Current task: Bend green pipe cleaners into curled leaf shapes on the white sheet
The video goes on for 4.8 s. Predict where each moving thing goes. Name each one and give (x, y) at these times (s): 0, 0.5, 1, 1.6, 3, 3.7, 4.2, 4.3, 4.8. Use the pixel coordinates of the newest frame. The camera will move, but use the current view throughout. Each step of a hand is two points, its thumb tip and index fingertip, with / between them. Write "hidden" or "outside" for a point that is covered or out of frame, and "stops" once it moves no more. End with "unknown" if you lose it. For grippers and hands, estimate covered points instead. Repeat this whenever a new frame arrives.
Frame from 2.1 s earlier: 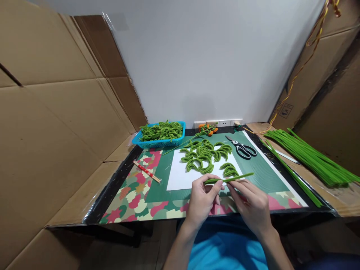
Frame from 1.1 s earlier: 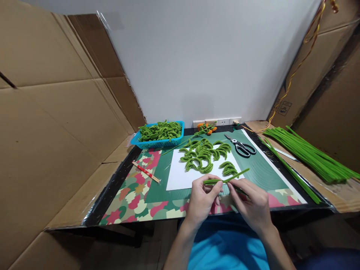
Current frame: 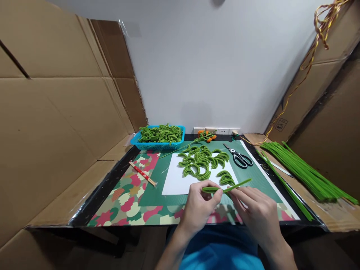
green pipe cleaner: (222, 191) (225, 196) (222, 191) (223, 191) (228, 193) (226, 197) (237, 196) (236, 193) (227, 180)
left hand: (224, 189)/(222, 194) (229, 196)/(227, 200) (230, 195)/(228, 201) (228, 193)/(226, 194) (231, 193)/(228, 198) (236, 196)/(232, 202) (236, 198)/(244, 198) (233, 195)/(240, 195) (229, 180)/(230, 182)
right hand: (233, 193)/(229, 196) (230, 199)/(232, 203) (229, 195)/(223, 190) (233, 200)/(225, 192) (242, 201)/(233, 194) (243, 205)/(228, 197) (244, 199)/(235, 200) (240, 194)/(236, 200) (232, 180)/(229, 182)

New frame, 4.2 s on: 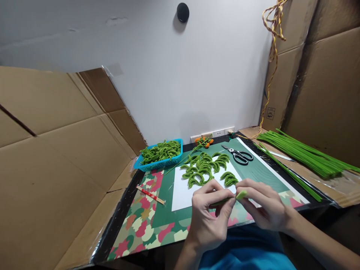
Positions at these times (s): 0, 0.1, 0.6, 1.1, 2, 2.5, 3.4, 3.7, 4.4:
green pipe cleaner: (236, 197) (235, 194) (227, 183) (227, 189) (224, 187) (222, 186) (233, 188) (232, 188) (244, 178)
left hand: (235, 199)/(242, 197) (233, 197)/(239, 195) (228, 182)/(230, 184) (228, 188)/(231, 188) (225, 188)/(228, 191) (226, 184)/(226, 189) (225, 186)/(224, 192) (223, 185)/(221, 193) (238, 196)/(232, 194)
right hand: (243, 198)/(234, 201) (238, 194)/(236, 201) (231, 182)/(230, 184) (242, 195)/(228, 187) (224, 186)/(230, 193) (225, 185)/(224, 187) (234, 186)/(235, 188) (234, 188)/(234, 190) (245, 180)/(244, 184)

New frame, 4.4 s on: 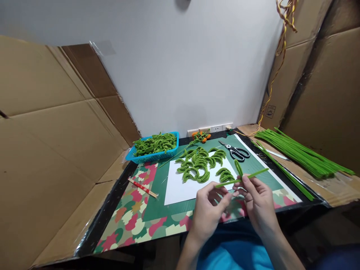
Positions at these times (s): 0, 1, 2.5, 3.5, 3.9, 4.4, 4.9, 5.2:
green pipe cleaner: (240, 175) (221, 188) (227, 189) (233, 189) (235, 190) (235, 190) (236, 191) (233, 191)
left hand: (233, 194)/(227, 191) (220, 185)/(222, 194) (228, 191)/(232, 198) (230, 195)/(230, 203) (229, 196)/(231, 208) (230, 198)/(231, 206) stops
right hand: (242, 177)/(240, 181) (218, 195)/(221, 205) (229, 185)/(234, 197) (237, 181)/(237, 190) (237, 182)/(237, 190) (238, 182)/(240, 196) (238, 182)/(241, 193) (232, 184)/(233, 188)

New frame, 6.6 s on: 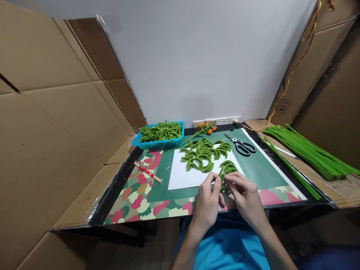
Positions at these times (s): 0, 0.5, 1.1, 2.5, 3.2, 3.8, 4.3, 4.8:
green pipe cleaner: (222, 181) (224, 179) (224, 179) (222, 178) (219, 174) (215, 173) (213, 180) (216, 185)
left hand: (221, 177)/(223, 184) (225, 178)/(225, 186) (226, 180)/(227, 186) (228, 181)/(227, 188) (224, 174)/(221, 176) (221, 172)/(219, 176) (222, 175)/(221, 177) (226, 182)/(224, 187)
right hand: (227, 181)/(219, 178) (228, 179)/(227, 172) (228, 181)/(230, 171) (231, 179)/(227, 175) (227, 176)/(225, 176) (225, 177)/(225, 179) (228, 178)/(225, 181) (235, 182)/(224, 185)

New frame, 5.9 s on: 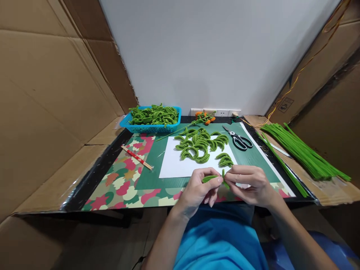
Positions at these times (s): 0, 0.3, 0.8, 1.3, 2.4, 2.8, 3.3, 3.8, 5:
left hand: (224, 178)/(220, 183) (227, 187)/(221, 191) (224, 179)/(221, 185) (223, 177)/(221, 181) (222, 175)/(218, 180) (223, 175)/(219, 179) (224, 175)/(221, 179) (223, 178)/(225, 180) (226, 181)/(221, 185)
right hand: (228, 181)/(221, 187) (229, 189)/(229, 202) (227, 181)/(226, 184) (225, 176)/(224, 180) (221, 179)/(222, 178) (218, 165)/(231, 184) (222, 171)/(232, 182) (223, 165)/(234, 182) (227, 180)/(231, 190)

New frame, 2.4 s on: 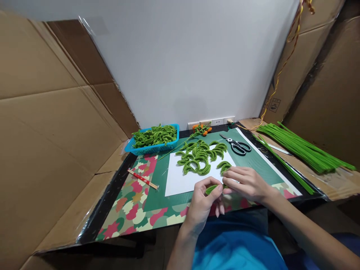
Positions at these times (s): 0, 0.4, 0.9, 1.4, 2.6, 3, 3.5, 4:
green pipe cleaner: (212, 190) (211, 190) (212, 190) (215, 191) (212, 195) (221, 182) (209, 188) (208, 186)
right hand: (223, 188)/(226, 187) (218, 176)/(235, 192) (222, 181)/(235, 190) (221, 175)/(236, 190) (228, 189)/(234, 199) (220, 179)/(235, 186) (220, 179)/(230, 189) (218, 181)/(228, 190)

